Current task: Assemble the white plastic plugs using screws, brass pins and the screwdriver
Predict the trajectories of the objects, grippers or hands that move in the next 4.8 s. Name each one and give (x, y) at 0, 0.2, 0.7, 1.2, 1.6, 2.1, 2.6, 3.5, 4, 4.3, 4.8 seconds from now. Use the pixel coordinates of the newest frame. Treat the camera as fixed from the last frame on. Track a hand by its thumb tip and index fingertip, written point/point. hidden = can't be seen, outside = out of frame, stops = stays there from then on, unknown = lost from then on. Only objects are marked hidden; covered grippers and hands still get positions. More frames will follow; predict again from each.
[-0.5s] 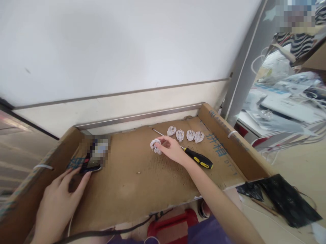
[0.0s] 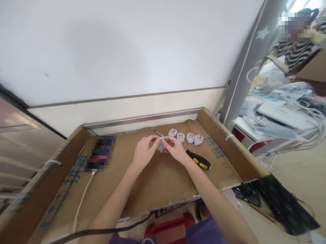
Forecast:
white plastic plug with brass pins: (160, 145) (158, 148) (157, 144) (157, 145) (156, 146) (175, 164) (173, 166) (174, 164) stops
left hand: (159, 140)/(158, 139) (156, 142)/(158, 143) (156, 142)/(157, 141) (103, 164)/(100, 158) (107, 154)/(100, 144) (107, 144)/(103, 139) (98, 144)/(104, 144) (101, 146)/(105, 144) (101, 146)/(106, 145) (102, 146)/(106, 145) (100, 146)/(103, 147)
right hand: (160, 142)/(159, 141) (159, 144)/(159, 143) (158, 144)/(159, 141) (159, 147)/(160, 143) (159, 149)/(159, 144) (173, 164)/(174, 166) (168, 167)/(169, 159) (171, 167)/(171, 159) (172, 165)/(172, 156) stops

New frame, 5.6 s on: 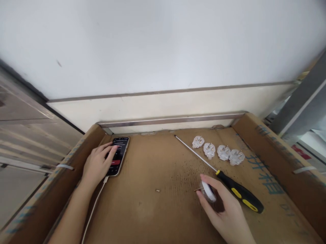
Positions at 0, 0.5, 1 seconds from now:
black smartphone with white cable: (117, 156) (117, 156) (115, 175)
left hand: (116, 149)/(120, 146) (125, 153)/(110, 142) (123, 174)/(110, 157)

